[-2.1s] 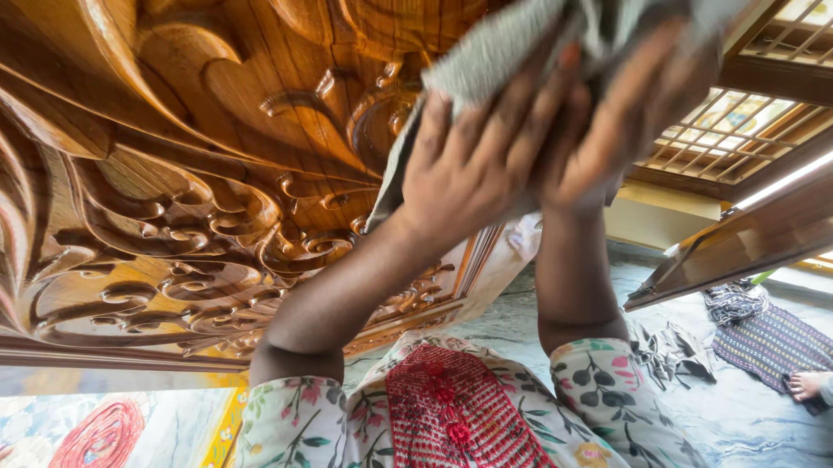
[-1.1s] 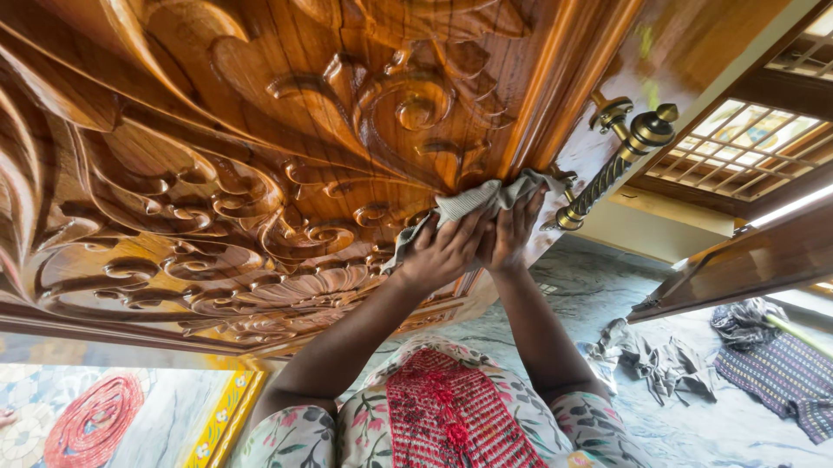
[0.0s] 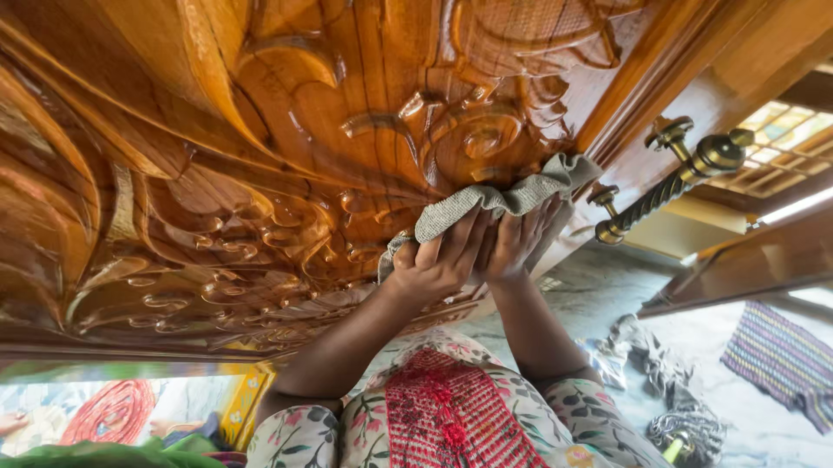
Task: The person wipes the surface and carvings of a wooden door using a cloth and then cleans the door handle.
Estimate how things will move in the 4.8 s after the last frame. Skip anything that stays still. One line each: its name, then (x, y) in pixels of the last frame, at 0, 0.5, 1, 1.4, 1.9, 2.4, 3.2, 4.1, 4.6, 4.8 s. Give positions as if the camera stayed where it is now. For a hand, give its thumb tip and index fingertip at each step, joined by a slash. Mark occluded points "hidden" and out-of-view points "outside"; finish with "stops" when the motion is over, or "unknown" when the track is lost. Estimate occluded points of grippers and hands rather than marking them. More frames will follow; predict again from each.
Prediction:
grey ribbed cloth: (492, 208) (499, 208) (459, 209) (423, 196) (347, 228) (361, 198) (376, 228) (285, 211) (342, 229) (350, 182)
left hand: (473, 236)/(477, 205) (487, 263)/(499, 229) (430, 237)/(429, 209) (401, 223)/(390, 192) (320, 218)/(308, 218) (341, 218)/(319, 180) (352, 249)/(350, 227) (266, 223)/(203, 189) (340, 232)/(306, 200) (346, 197)/(317, 165)
right hand: (489, 220)/(519, 188) (490, 220)/(533, 188) (440, 227)/(480, 195) (408, 226)/(441, 181) (370, 248)/(388, 208) (364, 221)/(364, 180) (364, 256)/(367, 222) (290, 231)/(304, 190) (355, 238)/(372, 210) (363, 207)/(396, 163)

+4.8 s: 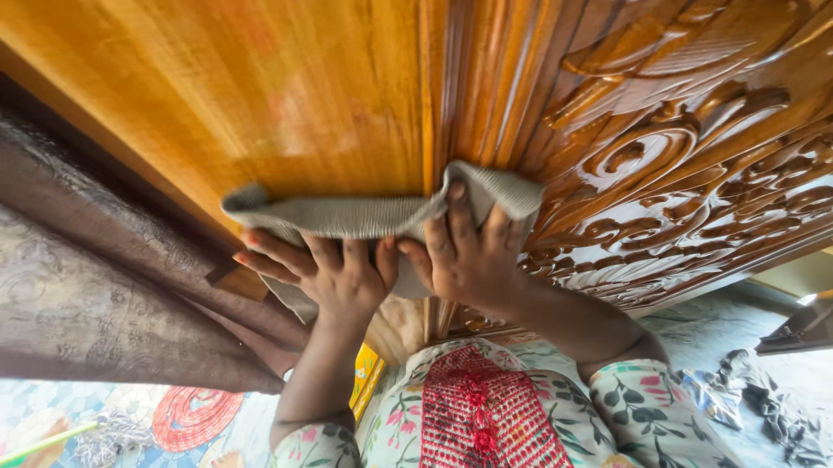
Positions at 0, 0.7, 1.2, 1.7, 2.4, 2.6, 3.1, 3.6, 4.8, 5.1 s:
grey ribbed cloth: (388, 227) (397, 214) (411, 234) (445, 177) (484, 217) (480, 212) (455, 192) (454, 227) (422, 188) (442, 211)
left hand: (386, 242)/(350, 222) (394, 232)/(367, 202) (407, 246)/(385, 224) (434, 198)/(421, 158) (474, 249)/(473, 210) (462, 244)/(468, 204) (443, 228)/(436, 179) (452, 253)/(448, 220) (429, 213)/(411, 180) (444, 235)/(427, 206)
right hand: (405, 248)/(433, 201) (411, 236)/(414, 197) (427, 251)/(425, 220) (467, 196)/(492, 148) (499, 228)/(513, 197) (502, 221)/(517, 187) (474, 219)/(494, 171) (481, 244)/(488, 211) (444, 219)/(461, 167) (457, 236)/(472, 197)

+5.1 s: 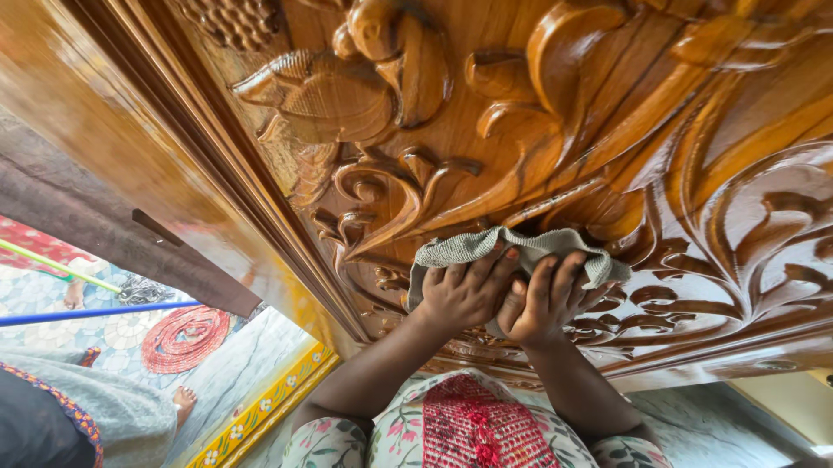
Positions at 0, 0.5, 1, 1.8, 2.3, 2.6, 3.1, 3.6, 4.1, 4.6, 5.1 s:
grey ribbed cloth: (518, 256) (521, 265) (524, 268) (522, 278) (494, 236) (495, 242) (504, 247) (501, 257) (521, 262) (547, 268) (539, 262)
left hand: (511, 279)/(509, 246) (518, 291)/(520, 256) (518, 296)/(516, 261) (497, 305)/(492, 271) (478, 253)/(477, 219) (481, 263)/(472, 231) (490, 271)/(496, 244) (489, 283)/(494, 256) (510, 295)/(518, 266) (533, 296)/(544, 258) (563, 285)/(541, 243)
right hand: (519, 284)/(552, 256) (527, 290)/(555, 260) (524, 291)/(545, 265) (522, 302)/(575, 280) (487, 260)/(521, 227) (491, 271)/(523, 241) (502, 272)/(532, 242) (502, 285)/(522, 255) (531, 274)/(555, 251) (541, 276)/(582, 249) (547, 269)/(574, 250)

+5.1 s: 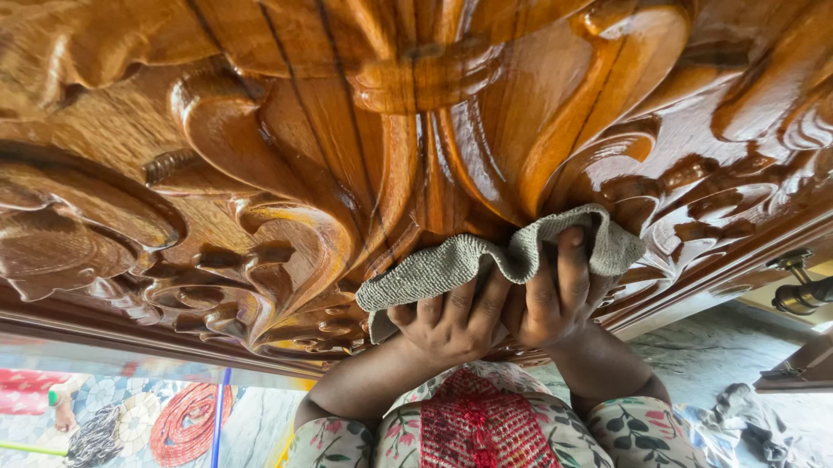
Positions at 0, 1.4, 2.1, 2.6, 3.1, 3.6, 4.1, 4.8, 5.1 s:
grey ribbed cloth: (505, 263) (545, 249) (558, 252) (554, 251) (562, 246) (631, 207) (550, 240) (655, 147) (615, 186)
left hand: (537, 282)/(501, 244) (544, 277)/(537, 239) (548, 282)/(555, 242) (543, 281)/(549, 244) (549, 279)/(556, 240) (605, 258)/(630, 206) (546, 269)/(550, 238) (658, 202)/(675, 135) (606, 238)/(623, 194)
right hand: (516, 266)/(538, 238) (568, 257)/(577, 223) (567, 252)/(578, 232) (563, 248)/(573, 230) (569, 240)/(587, 223) (637, 191)/(676, 177) (556, 242)/(569, 222) (679, 167)/(724, 109) (632, 219)/(647, 173)

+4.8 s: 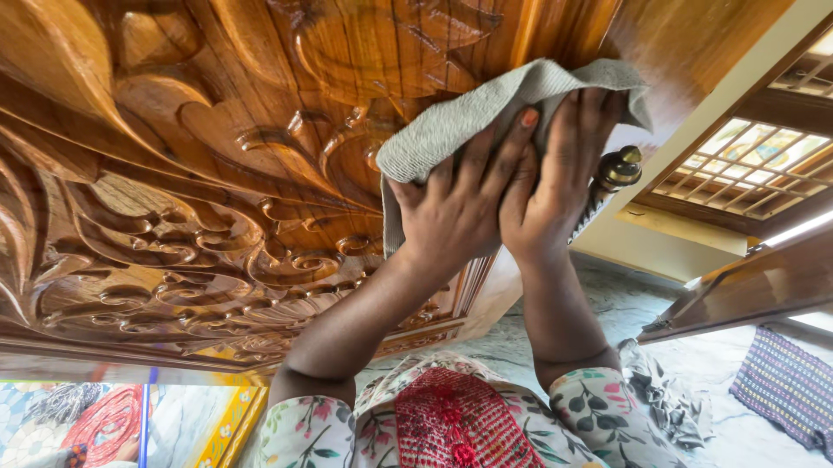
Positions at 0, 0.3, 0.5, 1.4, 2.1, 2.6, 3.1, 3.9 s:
grey ribbed cloth: (514, 130) (498, 170) (486, 205) (436, 207) (452, 225) (461, 227) (451, 225) (434, 236)
left hand: (519, 179)/(523, 118) (494, 219)/(501, 176) (484, 247)/(490, 213) (416, 248)/(408, 209) (422, 272)/(417, 237) (420, 271)/(415, 236) (415, 271)/(405, 237) (403, 287)/(403, 249)
right hand: (536, 149)/(565, 99) (513, 200)/(523, 159) (499, 226)/(503, 196) (432, 240)/(471, 191) (425, 248)/(470, 205) (433, 247)/(473, 215) (425, 252)/(467, 213) (419, 267)/(455, 230)

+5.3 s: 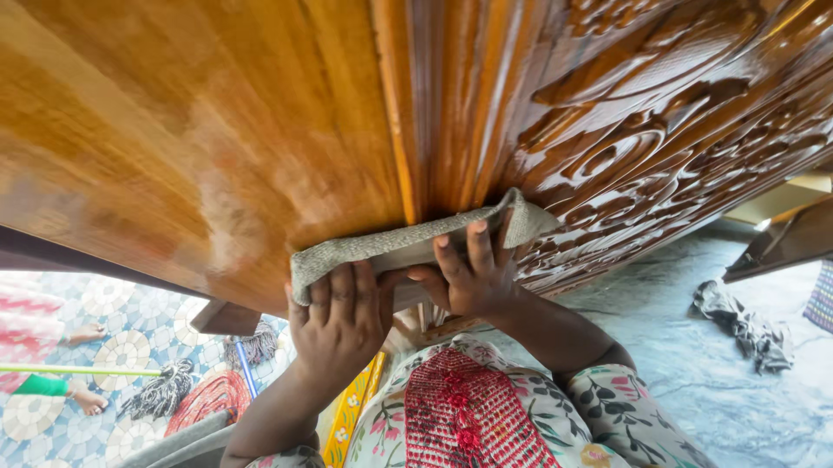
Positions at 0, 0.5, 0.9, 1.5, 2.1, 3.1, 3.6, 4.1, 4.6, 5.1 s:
grey ribbed cloth: (414, 252) (442, 236) (443, 273) (440, 251) (424, 252) (433, 251) (435, 242) (423, 234) (438, 217) (432, 216)
left hand: (391, 279)/(357, 257) (438, 287)/(422, 253) (424, 297)/(417, 274) (431, 285)/(413, 265) (423, 279)/(406, 252) (427, 291)/(436, 255) (417, 283)/(418, 247) (418, 269)/(404, 231) (416, 252)/(408, 213) (429, 261)/(423, 224)
right hand: (415, 278)/(443, 237) (438, 273)/(471, 219) (441, 286)/(454, 253) (435, 280)/(464, 244) (437, 267)/(458, 231) (464, 258)/(472, 230) (472, 244)/(472, 215) (470, 236)/(463, 204) (460, 244)/(497, 213) (455, 220)/(455, 184)

